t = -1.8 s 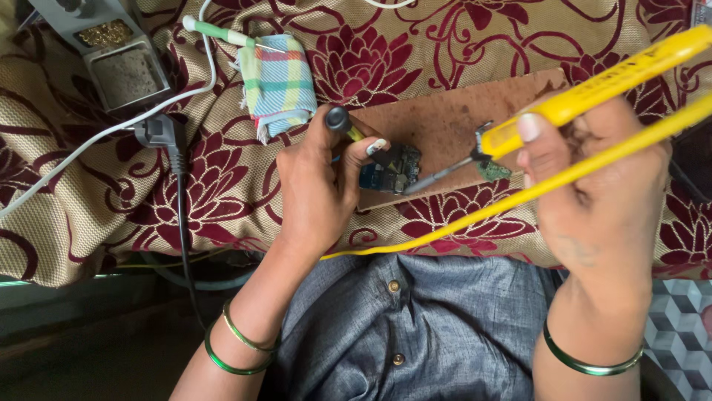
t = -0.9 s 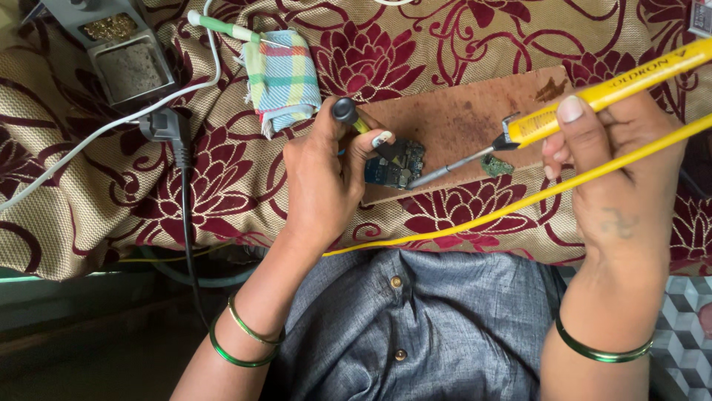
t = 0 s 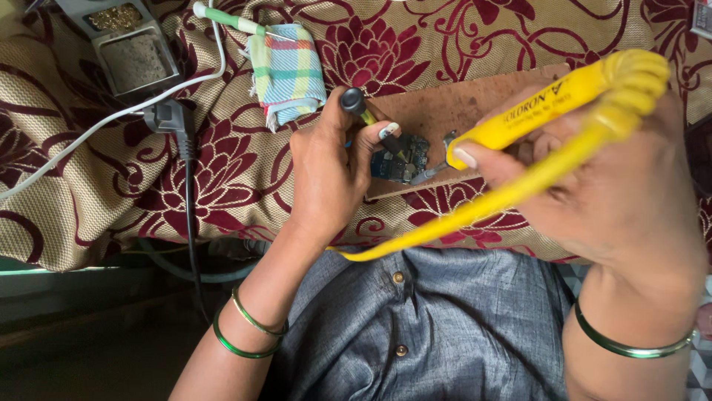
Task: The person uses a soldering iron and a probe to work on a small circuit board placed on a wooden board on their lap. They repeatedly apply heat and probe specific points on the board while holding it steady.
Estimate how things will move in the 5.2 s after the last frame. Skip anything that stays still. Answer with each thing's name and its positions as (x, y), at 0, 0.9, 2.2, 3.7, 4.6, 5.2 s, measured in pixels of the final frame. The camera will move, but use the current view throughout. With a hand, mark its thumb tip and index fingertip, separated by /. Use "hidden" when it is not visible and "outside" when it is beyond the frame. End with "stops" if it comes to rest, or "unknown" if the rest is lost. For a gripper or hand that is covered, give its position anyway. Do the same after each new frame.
yellow soldering iron: (534, 113) (577, 99) (600, 173) (542, 152) (560, 83) (548, 71)
left hand: (387, 122)/(369, 115) (382, 117)/(366, 106) (384, 113)/(368, 107) (382, 112)/(367, 108) (374, 112)/(367, 105) (375, 112)/(365, 102)
right hand: (472, 154)/(501, 145) (562, 69)/(553, 135) (654, 148)/(619, 196) (558, 126)/(572, 153) (513, 91)/(546, 138) (512, 67)/(555, 125)

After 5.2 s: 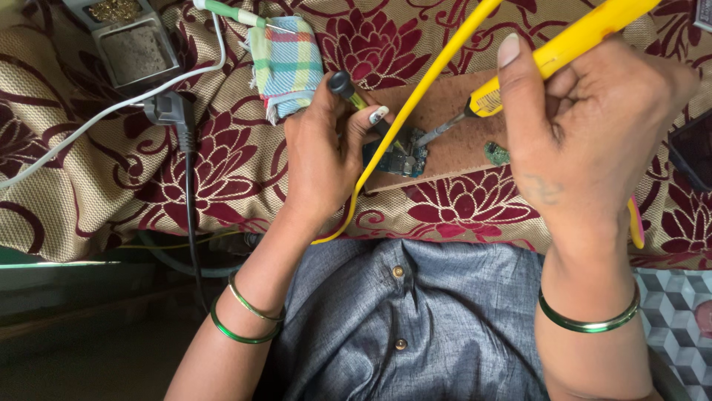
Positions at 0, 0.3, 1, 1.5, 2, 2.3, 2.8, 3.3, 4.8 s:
yellow soldering iron: (545, 62) (539, 55) (541, 57) (531, 50) (515, 47) (508, 47) (496, 50) (505, 52) (541, 60)
right hand: (509, 58)/(552, 116) (542, 54)/(549, 91) (540, 35)/(561, 103) (512, 41)/(534, 63) (488, 55)/(509, 24) (491, 61)/(516, 28) (473, 82)/(466, 59) (508, 33)/(511, 37) (547, 49)/(552, 70)

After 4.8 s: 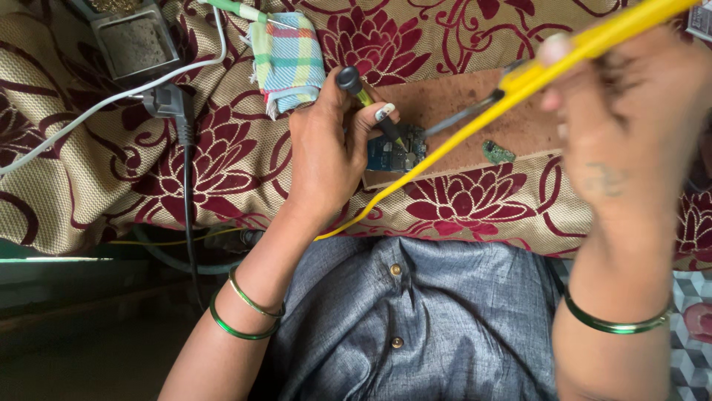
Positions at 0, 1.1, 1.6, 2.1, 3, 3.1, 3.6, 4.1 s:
yellow soldering iron: (551, 61) (650, 48) (651, 47) (583, 87) (565, 83) (565, 79) (537, 60) (515, 57)
right hand: (558, 50)/(561, 71) (686, 54)/(668, 61) (692, 44)/(662, 72) (607, 68)/(601, 90) (550, 69)/(550, 95) (549, 65)/(548, 99) (509, 84)/(509, 77) (493, 68)/(501, 47)

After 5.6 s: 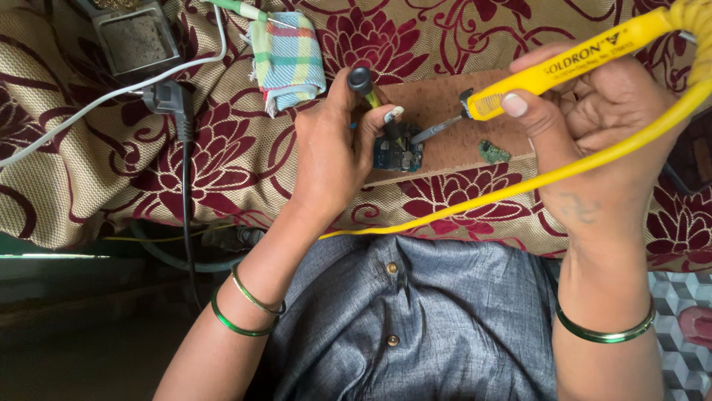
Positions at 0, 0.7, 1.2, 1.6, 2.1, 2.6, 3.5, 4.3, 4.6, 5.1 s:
yellow soldering iron: (551, 72) (572, 91) (567, 97) (558, 93) (555, 85) (550, 75) (558, 132) (564, 153) (562, 152) (556, 149)
black and yellow screwdriver probe: (374, 100) (376, 101) (377, 101) (378, 101) (379, 101) (377, 100) (386, 105) (397, 110) stops
left hand: (391, 105)/(372, 86) (394, 106)/(375, 89) (395, 107)/(375, 92) (397, 106)/(375, 92) (399, 107)/(374, 96) (398, 107)/(376, 91) (395, 109)/(386, 95) (405, 116)/(389, 95) stops
right hand: (508, 93)/(534, 59) (584, 79)/(585, 78) (580, 83)/(574, 86) (564, 80)/(557, 84) (554, 74)/(561, 70) (526, 79)/(529, 65) (555, 127)/(560, 120) (566, 150)/(574, 141) (560, 150)/(568, 140) (546, 146)/(551, 135)

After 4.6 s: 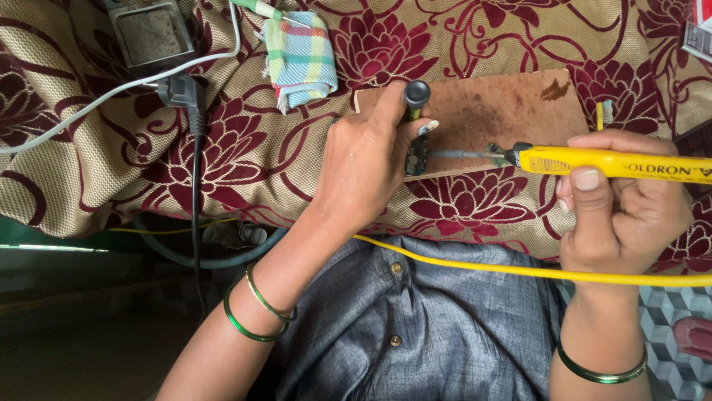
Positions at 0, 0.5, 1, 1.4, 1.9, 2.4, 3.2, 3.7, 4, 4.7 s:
yellow soldering iron: (582, 162) (576, 159) (574, 141) (572, 113) (572, 116) (571, 116) (559, 81) (582, 141) (581, 159) (574, 178)
black and yellow screwdriver probe: (416, 111) (414, 111) (418, 109) (416, 110) (398, 91) (410, 104) (417, 107) (425, 112) stops
left hand: (421, 120)/(409, 98) (422, 119)/(407, 100) (425, 118)/(411, 96) (424, 118)/(410, 100) (409, 96)/(400, 86) (414, 112)/(403, 89) (418, 117)/(409, 97) (428, 121)/(419, 100) stops
right hand: (581, 159)/(588, 149) (568, 155)/(571, 144) (553, 136)/(555, 128) (542, 113)/(544, 99) (547, 118)/(546, 101) (541, 116)/(546, 101) (530, 90)/(529, 71) (600, 140)/(606, 128) (585, 155)/(590, 150) (569, 173)/(579, 164)

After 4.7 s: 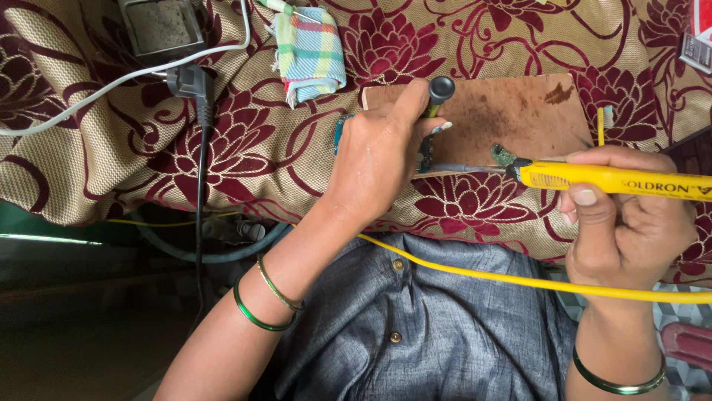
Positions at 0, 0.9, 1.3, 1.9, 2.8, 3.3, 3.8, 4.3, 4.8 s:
yellow soldering iron: (581, 178) (573, 170) (553, 153) (598, 189) (588, 188) (589, 192) (590, 193) (589, 193) (585, 161)
black and yellow screwdriver probe: (434, 107) (433, 104) (435, 105) (429, 101) (409, 87) (406, 89) (407, 89) (410, 89) (411, 84)
left hand: (439, 118)/(426, 96) (439, 114)/(423, 95) (436, 115)/(428, 92) (436, 112)/(417, 97) (416, 98)/(404, 74) (413, 95)/(402, 84) (414, 96)/(402, 82) (416, 97)/(402, 79) (421, 94)/(397, 84)
right hand: (577, 173)/(586, 164) (558, 163)/(564, 151) (524, 153)/(515, 144) (595, 184)/(607, 177) (573, 180)/(580, 169) (573, 185)/(583, 173) (574, 185)/(587, 173) (573, 185)/(587, 173) (572, 155)/(582, 146)

